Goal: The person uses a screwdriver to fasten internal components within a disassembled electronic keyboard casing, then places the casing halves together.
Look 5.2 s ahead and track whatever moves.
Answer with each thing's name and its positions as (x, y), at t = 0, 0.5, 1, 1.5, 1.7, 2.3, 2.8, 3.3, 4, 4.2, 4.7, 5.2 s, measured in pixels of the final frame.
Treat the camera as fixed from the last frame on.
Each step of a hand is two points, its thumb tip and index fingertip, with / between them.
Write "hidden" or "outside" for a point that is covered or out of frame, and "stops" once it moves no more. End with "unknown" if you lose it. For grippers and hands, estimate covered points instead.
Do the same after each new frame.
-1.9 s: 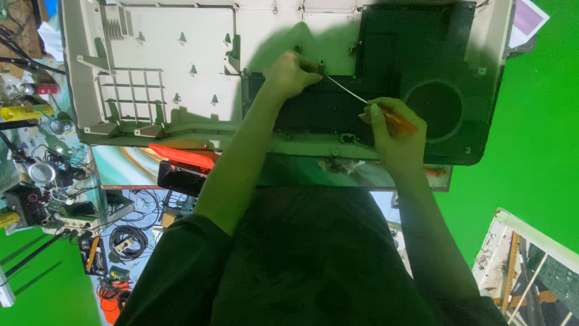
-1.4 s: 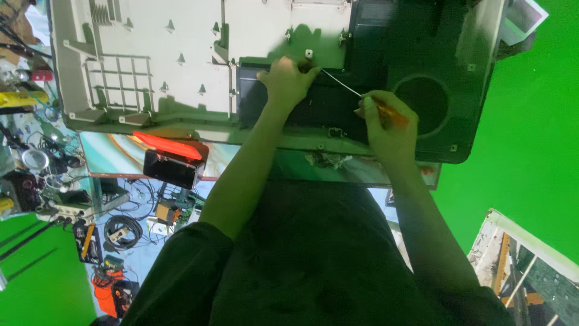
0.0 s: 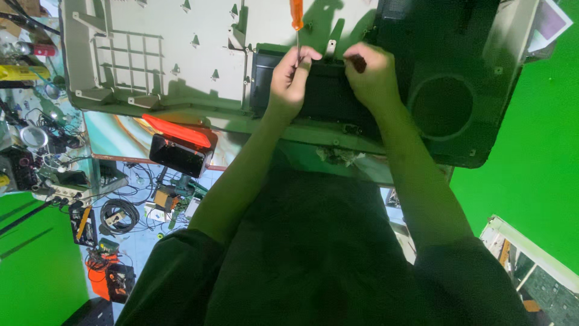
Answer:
orange-handled screwdriver: (298, 32) (308, 32) (300, 19) (304, 9) (296, 3) (304, 7) (307, 7) (306, 8) (365, 20) (383, 29) (390, 50) (381, 55)
left hand: (308, 61)/(316, 59) (317, 47)/(316, 72) (311, 41)/(315, 68) (311, 43)/(317, 65) (306, 41)/(313, 61) (313, 46)/(317, 63) (312, 45)/(319, 65) (312, 47)/(318, 65) (339, 47)/(349, 63) (355, 57)/(365, 50) (345, 76)/(350, 33) (344, 75)/(347, 32)
right hand: (347, 59)/(347, 54) (341, 58)/(343, 49) (341, 70)/(343, 60) (338, 70)/(339, 62) (340, 70)/(340, 64) (336, 76)/(333, 67) (334, 78)/(335, 71) (332, 75)/(338, 68) (363, 35)/outside (382, 26)/(391, 8) (389, 57)/(397, 42) (381, 64)/(386, 49)

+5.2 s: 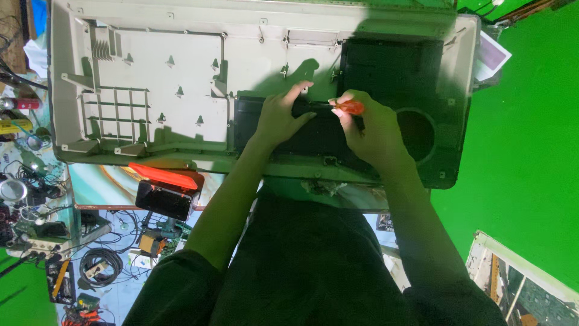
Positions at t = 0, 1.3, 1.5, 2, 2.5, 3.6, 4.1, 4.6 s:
orange-handled screwdriver: (337, 105) (329, 93) (330, 89) (336, 90) (324, 90) (322, 84) (313, 95) (316, 98)
left hand: (314, 117)/(311, 83) (319, 102)/(326, 95) (317, 100)/(326, 97) (316, 99)/(326, 96) (319, 96)/(327, 96) (320, 92)/(327, 82) (315, 98)/(319, 87) (318, 106)/(321, 92)
right hand: (338, 112)/(340, 101) (327, 98)/(334, 91) (326, 94)/(331, 76) (332, 92)/(342, 88) (323, 95)/(328, 78) (321, 96)/(323, 74) (320, 99)/(320, 84) (318, 102)/(322, 84)

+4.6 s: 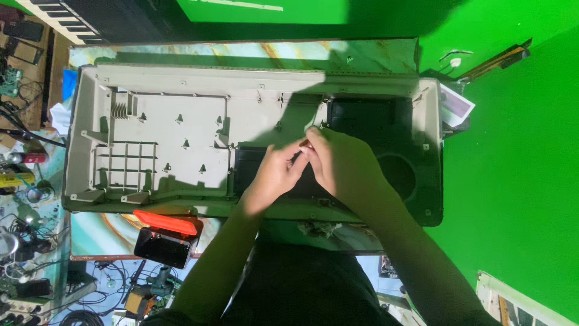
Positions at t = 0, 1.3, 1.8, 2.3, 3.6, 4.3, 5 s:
orange-handled screwdriver: (306, 147) (307, 146) (303, 151) (312, 148) (315, 132) (273, 156) (226, 250)
left hand: (309, 153)/(312, 141) (308, 152)/(311, 145) (305, 157)/(309, 147) (311, 154)/(319, 143) (311, 136)/(314, 136) (283, 165)/(283, 180) (239, 260)/(248, 239)
right hand: (307, 150)/(309, 135) (304, 149)/(313, 141) (310, 154)/(311, 147) (309, 152)/(320, 149) (311, 139)/(319, 116) (332, 164)/(331, 166) (317, 256)/(308, 219)

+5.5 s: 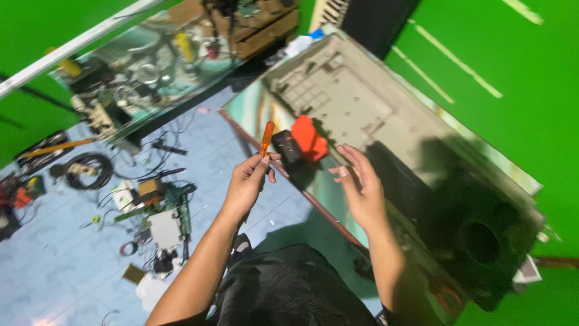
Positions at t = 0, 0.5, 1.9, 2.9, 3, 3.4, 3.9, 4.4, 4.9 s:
orange-handled screwdriver: (263, 155) (163, 144) (252, 127) (251, 125) (255, 126) (256, 119) (289, 127) (308, 146) (303, 141)
left hand: (267, 158)/(279, 156) (170, 151)/(182, 153) (251, 129)/(252, 128) (248, 129)/(249, 129) (250, 122)/(245, 128) (258, 110)/(265, 111) (290, 120)/(296, 126) (303, 144)/(312, 143) (309, 138)/(311, 143)
right hand: (341, 170)/(345, 147) (256, 153)/(261, 136) (269, 151)/(266, 147) (262, 146)/(264, 141) (262, 140)/(265, 136) (269, 126)/(272, 123) (296, 130)/(302, 123) (311, 144)/(318, 139) (297, 139)/(304, 135)

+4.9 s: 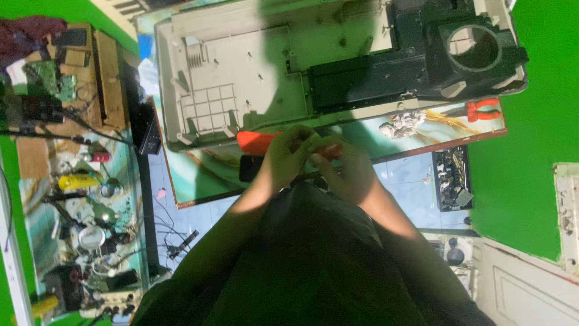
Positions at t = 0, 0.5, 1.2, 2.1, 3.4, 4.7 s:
orange-handled screwdriver: (324, 152) (383, 118) (439, 59) (406, 64) (405, 67) (403, 72)
left hand: (314, 139)/(317, 139) (312, 112)/(316, 109) (348, 78)/(350, 71) (347, 84)/(347, 80) (345, 88)/(338, 86) (347, 88)/(345, 87)
right hand: (317, 157)/(317, 146) (388, 118)/(381, 117) (443, 61)/(438, 55) (408, 64)/(405, 60) (410, 69)/(403, 66) (409, 74)/(405, 70)

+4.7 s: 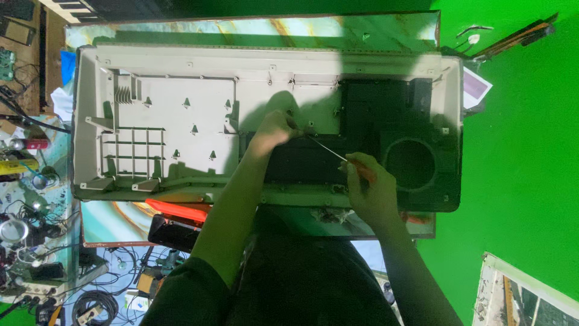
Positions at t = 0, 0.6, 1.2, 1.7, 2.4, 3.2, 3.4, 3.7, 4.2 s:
orange-handled screwdriver: (346, 160) (343, 160) (338, 160) (322, 141) (325, 132) (342, 133) stops
left hand: (299, 132)/(299, 130) (303, 132)/(298, 130) (302, 134)/(302, 131) (304, 131)/(301, 127) (302, 126)/(300, 121) (305, 127)/(302, 120) (304, 126)/(300, 120) (301, 119)/(299, 118) (303, 124)/(300, 119)
right hand: (351, 167)/(350, 156) (345, 166)/(346, 155) (339, 164)/(341, 155) (317, 143)/(322, 135) (321, 134)/(325, 130) (339, 133)/(341, 126) (345, 133)/(346, 128) stops

